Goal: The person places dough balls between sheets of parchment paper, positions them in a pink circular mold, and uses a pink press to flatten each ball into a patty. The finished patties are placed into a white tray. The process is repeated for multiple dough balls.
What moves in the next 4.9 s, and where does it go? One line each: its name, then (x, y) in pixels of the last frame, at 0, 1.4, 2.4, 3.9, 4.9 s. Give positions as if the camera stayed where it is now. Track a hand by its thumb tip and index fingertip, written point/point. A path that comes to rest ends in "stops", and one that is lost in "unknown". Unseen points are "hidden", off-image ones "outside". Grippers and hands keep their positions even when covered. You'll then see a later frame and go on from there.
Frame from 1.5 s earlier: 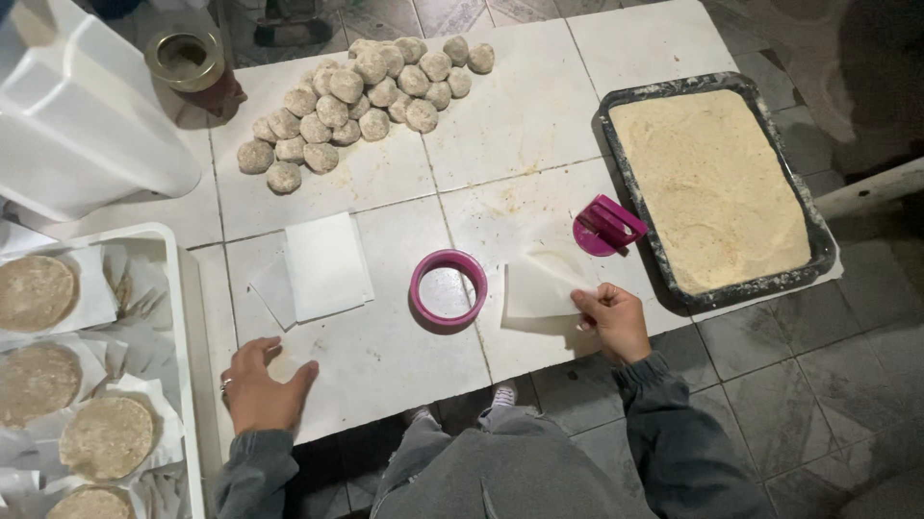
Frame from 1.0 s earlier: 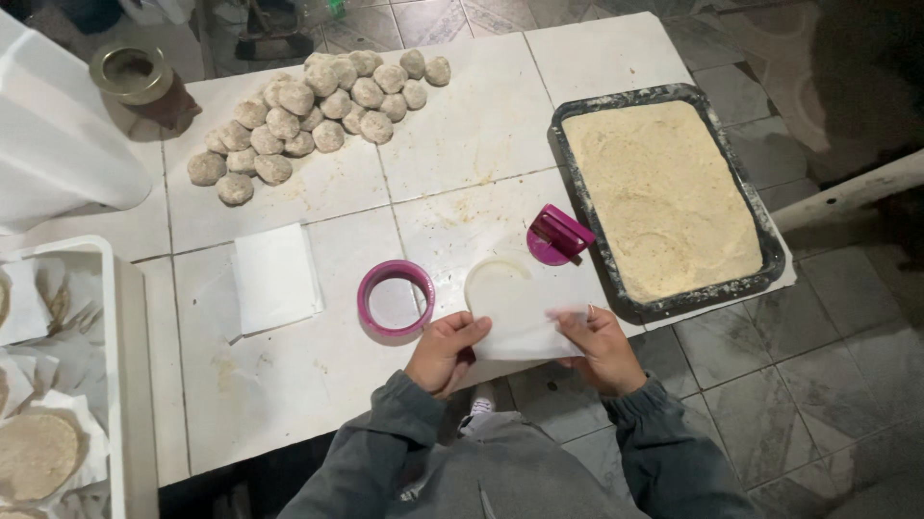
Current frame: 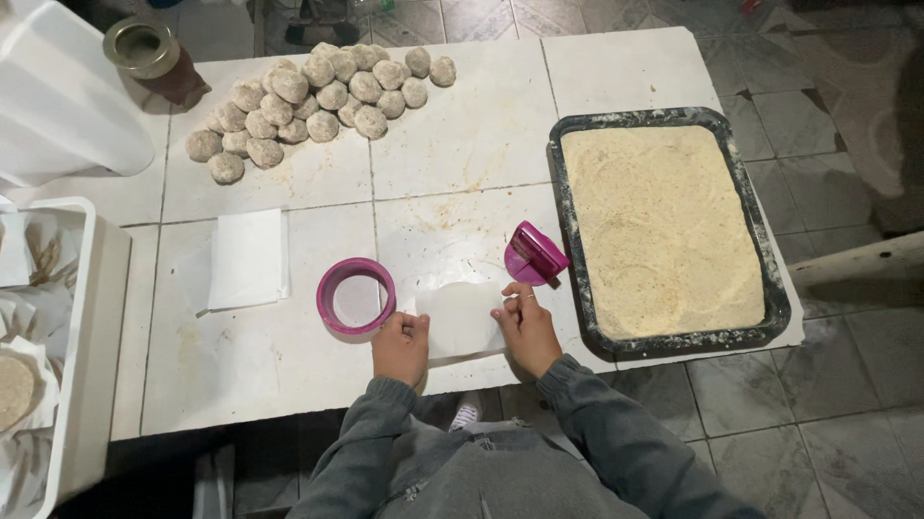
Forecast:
pink ring mold: (355, 298) (465, 318) (386, 303) (440, 295) (475, 309)
pink press with handle: (534, 255) (534, 255) (534, 255) (516, 253) (638, 276)
parchment paper sheet: (461, 319) (487, 312) stops
dough ball / patty: hidden hidden hidden (427, 284) (484, 310)
left hand: (425, 319)/(420, 331) (458, 357)/(447, 345) (382, 326)/(350, 276) (435, 320)/(415, 268) (490, 340)/(473, 304)
right hand: (498, 312)/(506, 298) (498, 305)/(499, 294) (407, 251)/(414, 267) (489, 261)/(498, 210) (642, 272)/(645, 258)

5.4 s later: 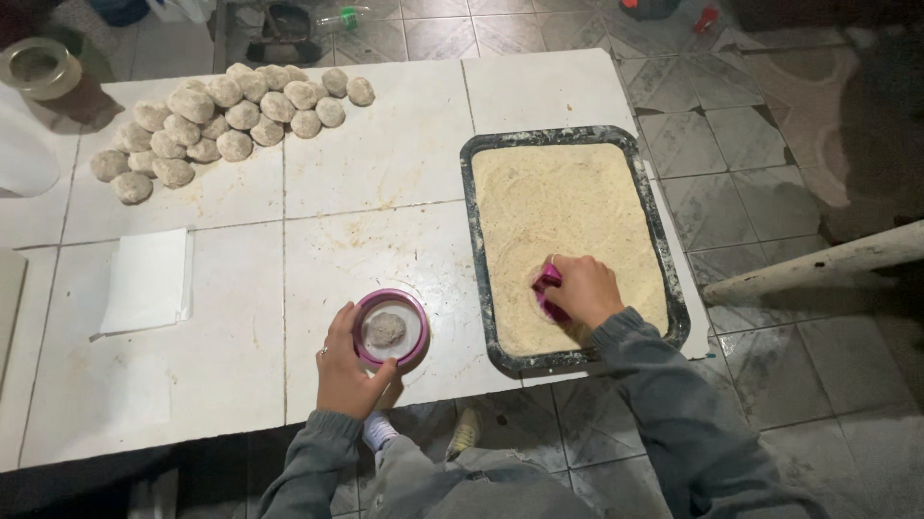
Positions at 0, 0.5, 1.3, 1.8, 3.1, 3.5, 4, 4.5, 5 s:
pink ring mold: (390, 330) (389, 329) (384, 328) (382, 329) (383, 333) (377, 326) (383, 327) (385, 349) (385, 330)
pink press with handle: (550, 290) (597, 278) (549, 301) (426, 305) (376, 338) (389, 324) (386, 320) (559, 301) (480, 288)
left hand: (394, 365)/(358, 306) (411, 365)/(354, 301) (403, 364)/(358, 292) (402, 368)/(349, 297) (400, 371)/(364, 306) (397, 360)/(340, 292) (399, 364)/(361, 293) (399, 384)/(372, 306) (407, 368)/(356, 301)
right hand: (549, 293)/(551, 276) (583, 267)/(595, 256) (543, 296)/(556, 277) (422, 300)/(420, 280) (361, 340)/(364, 317) (352, 319)/(382, 342) (344, 322)/(379, 343) (547, 252)/(560, 296) (463, 262)/(474, 295)

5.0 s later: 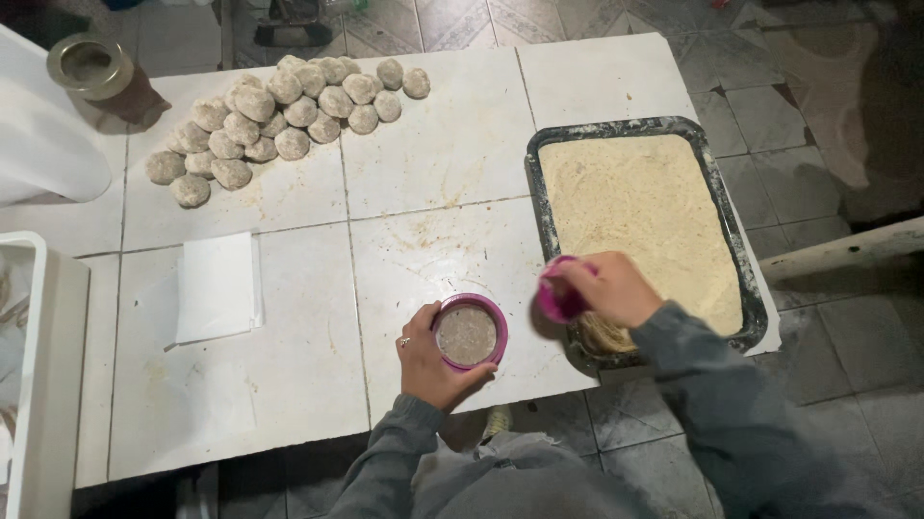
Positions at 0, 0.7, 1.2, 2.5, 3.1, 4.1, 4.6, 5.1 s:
pink ring mold: (468, 333) (478, 336) (476, 334) (458, 332) (433, 321) (417, 330) (410, 336) (415, 330)
pink press with handle: (564, 290) (464, 326) (465, 313) (464, 322) (442, 312) (427, 330) (417, 332) (413, 331)
left hand: (493, 371)/(436, 304) (481, 362)/(436, 307) (486, 366)/(456, 301) (486, 312)/(475, 317) (480, 283)/(466, 322) (421, 272)/(430, 318) (412, 285)/(420, 324) (416, 280)/(429, 314)
right hand: (559, 265)/(565, 298) (438, 355)/(471, 359) (434, 335)/(464, 336) (478, 393)/(488, 308) (449, 365)/(455, 270) (410, 377)/(441, 278) (413, 373)/(428, 293) (408, 380)/(430, 295)

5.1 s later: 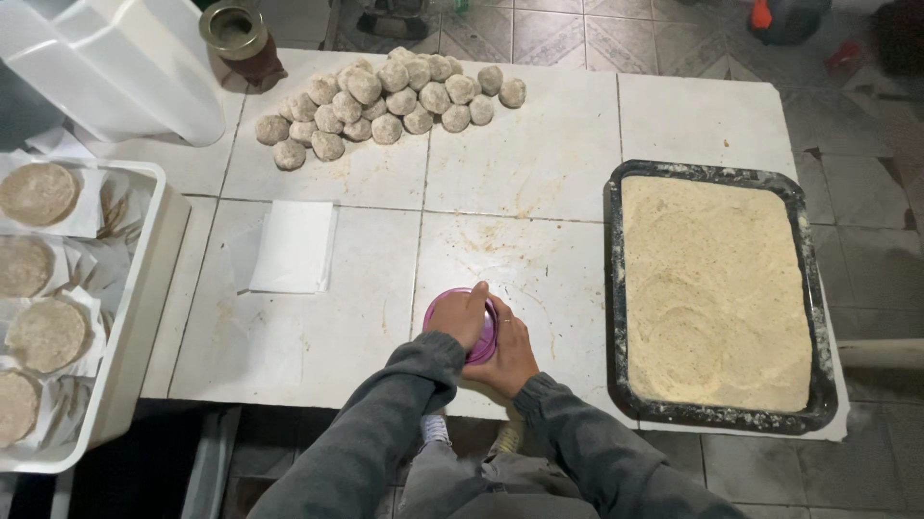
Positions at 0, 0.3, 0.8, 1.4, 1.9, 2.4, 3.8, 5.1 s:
pink ring mold: (462, 327) (461, 325) (461, 322) (549, 262) stops
pink press with handle: (466, 329) (444, 293) (394, 296) (380, 294) stops
parchment paper sheet: hidden hidden hidden (455, 320) (459, 320) (459, 320) (28, 303) (20, 268)
dough ball / patty: hidden (464, 328) (464, 328) (464, 328) (462, 327) (460, 326) (39, 303) (19, 272)
left hand: (483, 280)/(484, 316) (415, 231)/(428, 275) (391, 266)/(398, 284) (439, 342)/(419, 318) (436, 322)/(424, 319) (432, 311)/(422, 323) outside (171, 419)/(137, 445)
right hand: (452, 374)/(489, 298) (447, 373)/(491, 288) (438, 365)/(480, 291) (509, 282)/(570, 250) (492, 328)/(503, 338) (490, 323)/(499, 333) (45, 262)/(54, 259) (245, 312)/(255, 285)

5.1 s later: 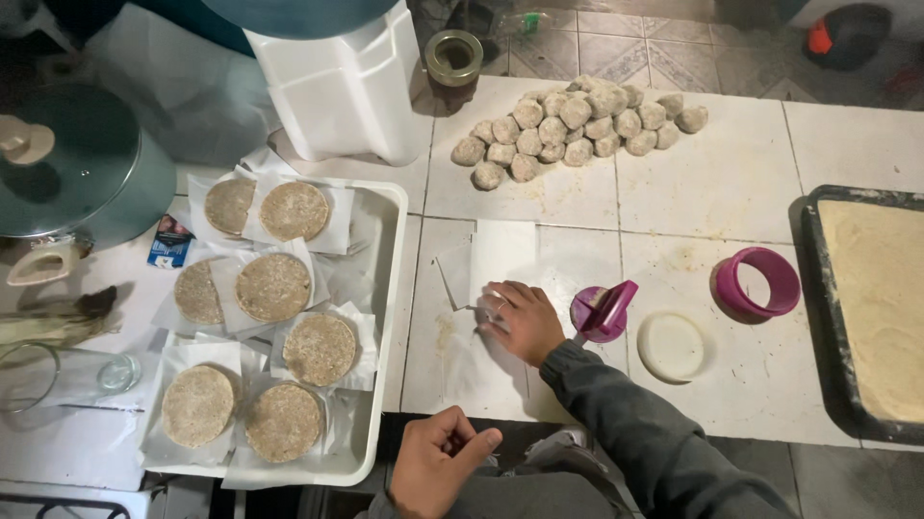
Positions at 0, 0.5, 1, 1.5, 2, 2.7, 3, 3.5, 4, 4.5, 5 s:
pink ring mold: (758, 284) (758, 284) (758, 284) (758, 284) (758, 284) (758, 284) (751, 281) (737, 362) (723, 376) (721, 376) (708, 377)
parchment paper sheet: (495, 329) (497, 430) (686, 390) (705, 375) (713, 377) (725, 378) (725, 378) (704, 378) (712, 377) (706, 377) (715, 377)
left hand: (497, 431)/(465, 456) (517, 459)/(493, 401) (649, 370)/(635, 371) (667, 359)/(656, 367) (681, 354)/(661, 360) (676, 350)/(649, 342) (646, 347)/(658, 382) (672, 393)/(662, 403) (675, 394)/(668, 404) (671, 393)/(664, 403) (705, 407)/(707, 353)
right hand: (482, 326)/(484, 299) (508, 440)/(493, 423) (711, 370)/(711, 363) (741, 359)/(735, 361) (739, 381)/(741, 366) (768, 369)/(763, 364) (773, 319)/(765, 294) (787, 408)/(771, 398) (771, 423)/(757, 411) (769, 423)/(753, 413) (743, 420)/(726, 405)

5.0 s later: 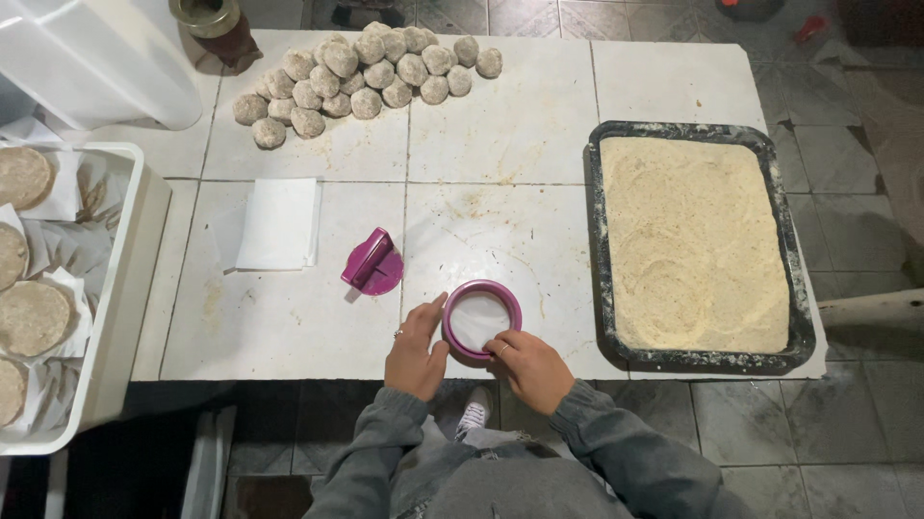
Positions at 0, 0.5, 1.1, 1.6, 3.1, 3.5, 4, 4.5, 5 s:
pink ring mold: (481, 321) (479, 320) (487, 318) (473, 298) (477, 318) stops
floured dough ball: hidden hidden hidden (347, 61) (461, 187) (461, 187) (461, 187) (468, 205) hidden
floured dough ball: hidden hidden hidden (325, 69) (437, 200) stops
floured dough ball: hidden hidden hidden hidden (373, 59) (376, 74) (423, 179) stops
left hand: (435, 347)/(444, 294) (423, 336)/(412, 300) (307, 154)/(291, 143) (361, 78)/(355, 54) (444, 165)/(443, 141) (398, 109)/(386, 72) (416, 196)/(445, 172) (374, 210)/(379, 176) (367, 280)/(335, 251)
right hand: (498, 359)/(485, 346) (496, 359)/(484, 342) (489, 310)/(490, 305) (460, 253)/(459, 247) (470, 272)/(470, 272) (472, 271)/(468, 273) (477, 267)/(476, 267) (463, 230)/(465, 197) (482, 333)/(470, 318)

